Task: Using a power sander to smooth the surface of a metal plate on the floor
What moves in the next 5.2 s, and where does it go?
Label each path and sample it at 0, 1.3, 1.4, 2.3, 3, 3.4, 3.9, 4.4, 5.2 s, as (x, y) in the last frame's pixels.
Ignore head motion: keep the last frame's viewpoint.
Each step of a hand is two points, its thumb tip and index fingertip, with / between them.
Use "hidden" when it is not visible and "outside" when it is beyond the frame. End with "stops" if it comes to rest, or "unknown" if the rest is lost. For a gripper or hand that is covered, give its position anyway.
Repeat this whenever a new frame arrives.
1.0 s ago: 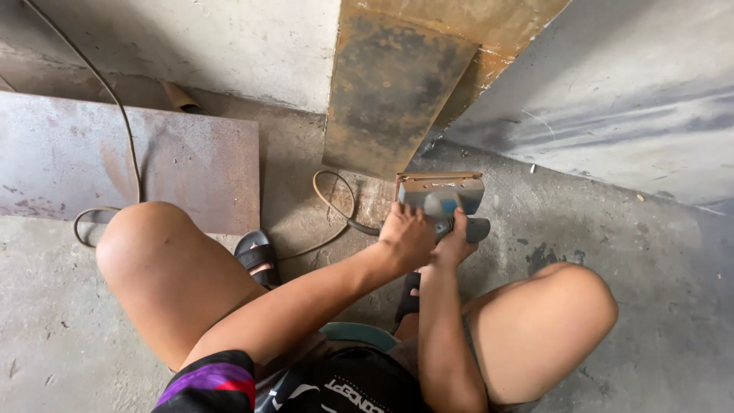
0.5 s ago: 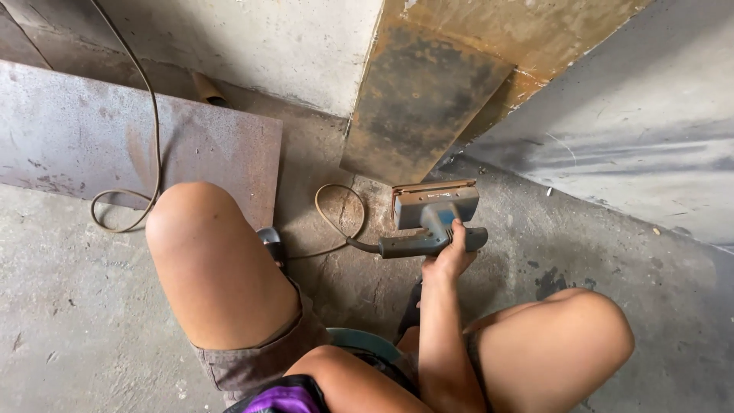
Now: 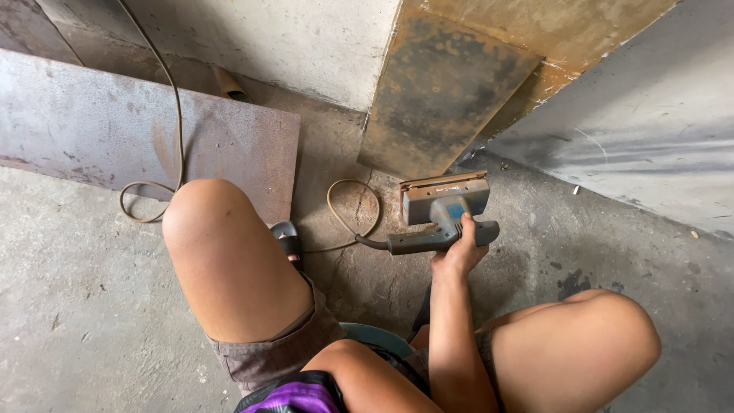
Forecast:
gray and blue power sander: (447, 213) (427, 196) (428, 189) (426, 197) (440, 96) (431, 95) (444, 90) stops
right hand: (465, 216)/(479, 230) (434, 197)/(476, 204) (434, 191)/(478, 196) (426, 201)/(461, 200) (441, 144)/(451, 96) (416, 143)/(430, 92) (427, 145)/(437, 105) (450, 148)/(470, 78) (460, 152)/(470, 145)

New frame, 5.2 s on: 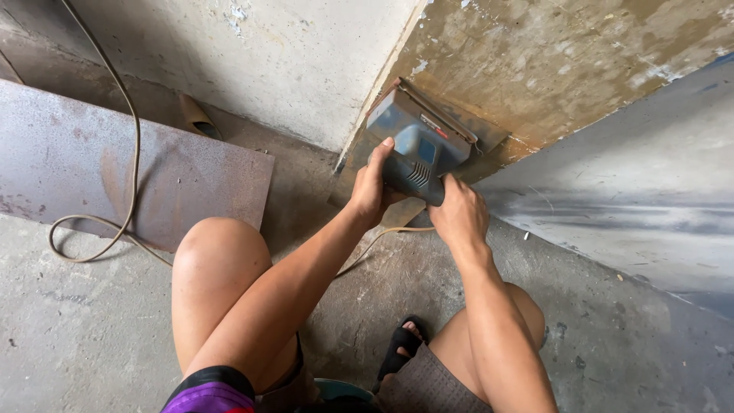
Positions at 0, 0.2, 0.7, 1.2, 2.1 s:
left hand: (390, 136)/(403, 159) (387, 138)/(405, 160) (372, 142)/(393, 164) (379, 138)/(396, 159) (381, 127)/(402, 146)

